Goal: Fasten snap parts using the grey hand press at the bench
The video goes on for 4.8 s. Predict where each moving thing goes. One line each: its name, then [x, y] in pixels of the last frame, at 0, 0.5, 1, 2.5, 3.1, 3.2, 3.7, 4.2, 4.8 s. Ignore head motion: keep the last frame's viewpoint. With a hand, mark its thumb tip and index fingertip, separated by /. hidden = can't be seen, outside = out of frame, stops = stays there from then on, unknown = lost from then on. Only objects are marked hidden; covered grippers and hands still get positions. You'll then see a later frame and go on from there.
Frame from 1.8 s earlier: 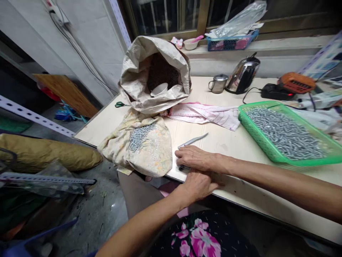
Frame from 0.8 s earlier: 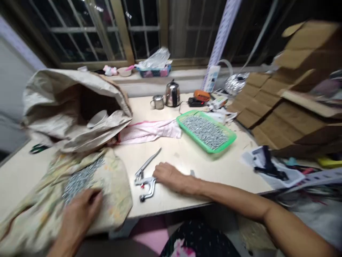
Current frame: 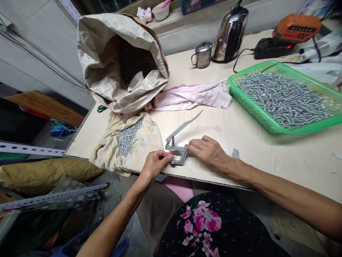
small metal snap part: hidden hidden hidden hidden hidden hidden hidden [146, 148] [140, 156]
left hand: [176, 156]/[172, 160] [178, 158]/[170, 164] [181, 157]/[170, 164] [204, 164]/[202, 148] [164, 165]/[165, 163] [139, 150]/[142, 150] [132, 144]/[135, 145] [150, 149]/[148, 149] [143, 160]/[141, 161]
right hand: [191, 149]/[188, 151] [187, 156]/[187, 147] [191, 155]/[185, 132] [194, 133]/[194, 130] [169, 161]/[171, 164] [165, 156]/[165, 159] [223, 127]/[217, 122] [145, 147]/[148, 146] [140, 155]/[143, 159]

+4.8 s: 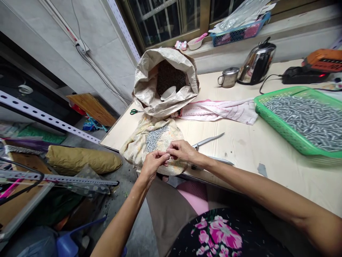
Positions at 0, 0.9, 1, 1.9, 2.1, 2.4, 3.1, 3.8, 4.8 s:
grey hand press pliers: [204, 155] [204, 154] [205, 154] [207, 152] [206, 153] [206, 154] [204, 154] [212, 150] [202, 154]
small metal snap part: [168, 152] [193, 158] [195, 160] [195, 159] [196, 161] [196, 162] [196, 163] hidden hidden
left hand: [172, 155]/[168, 157] [198, 159]/[192, 162] [200, 161]/[194, 165] [201, 160]/[195, 163] [202, 162]/[195, 166] [202, 163]/[195, 166] [202, 164]/[195, 167] [213, 161]/[213, 144] [232, 178]/[223, 160]
right hand: [167, 152]/[170, 155] [212, 158]/[214, 162] [213, 158]/[215, 161] [218, 153]/[217, 158] [218, 153]/[217, 157] [214, 154]/[215, 158] [214, 160]/[209, 141] [220, 163]/[215, 147] [214, 137]/[214, 139]

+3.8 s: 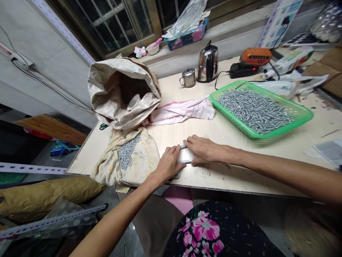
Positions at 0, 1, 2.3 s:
grey hand press pliers: [184, 155] [176, 161] [172, 167]
left hand: [186, 166]/[185, 149] [203, 179]/[195, 162] [151, 164]/[154, 164]
right hand: [194, 166]/[187, 150] [185, 141]/[186, 142] unknown

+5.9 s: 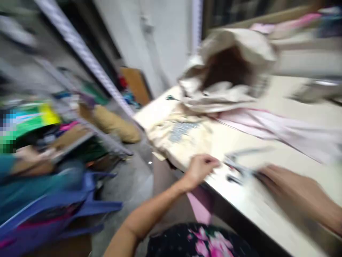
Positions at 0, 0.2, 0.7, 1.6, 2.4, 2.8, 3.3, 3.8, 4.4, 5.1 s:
grey hand press pliers: hidden [252, 167] [251, 170] [249, 171] [247, 172] [248, 172] [265, 174] [262, 171] [243, 173] [255, 177]
small metal snap part: hidden [234, 165] [239, 173] [240, 176] [240, 178] [240, 177] hidden hidden hidden hidden
left hand: [222, 164]/[221, 164] [236, 163]/[231, 163] [242, 174]/[236, 174] [247, 179]/[238, 180] [244, 179]/[238, 183] [244, 176]/[238, 176] [266, 183]/[268, 171] [269, 185]/[269, 170] [304, 233]/[294, 201] [250, 186]/[245, 180]

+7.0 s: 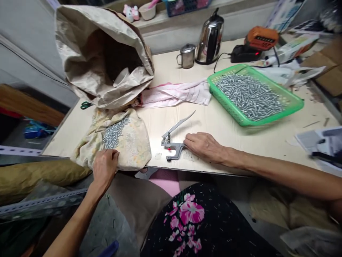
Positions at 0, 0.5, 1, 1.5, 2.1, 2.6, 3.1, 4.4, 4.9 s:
grey hand press pliers: [176, 144] [177, 145] [178, 145] [178, 145] [177, 145] [185, 139] [167, 142] [155, 148] [155, 148]
left hand: [119, 153]/[120, 153] [171, 152]/[168, 154] [172, 155]/[169, 158] [172, 155]/[169, 159] [169, 154]/[167, 160] [187, 145]/[186, 134] [187, 147]/[187, 136] [118, 138]/[121, 139] [120, 131]/[120, 136]
right hand: [187, 142]/[189, 147] [190, 145]/[191, 150] [190, 144]/[189, 150] [189, 152]/[180, 128] [189, 151]/[189, 134] [191, 146]/[189, 136] [187, 142]/[184, 130] unknown

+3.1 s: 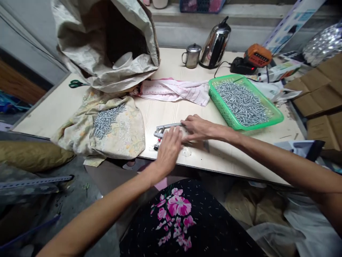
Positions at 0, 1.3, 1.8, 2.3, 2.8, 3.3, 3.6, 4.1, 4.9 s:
grey hand press pliers: [165, 134] [154, 137] [154, 137] [154, 137] [160, 137] [162, 135] [167, 133] stops
small metal snap part: hidden hidden [112, 119] [109, 123] [126, 131] [141, 139] [150, 143] [155, 144] [157, 147]
left hand: [182, 143]/[182, 132] [110, 125]/[113, 126] [115, 117]/[114, 123] [107, 119]/[109, 123] [133, 138]/[135, 139] [133, 137]/[136, 137] [153, 143]/[150, 144] [161, 143]/[155, 147] [162, 149]/[153, 151]

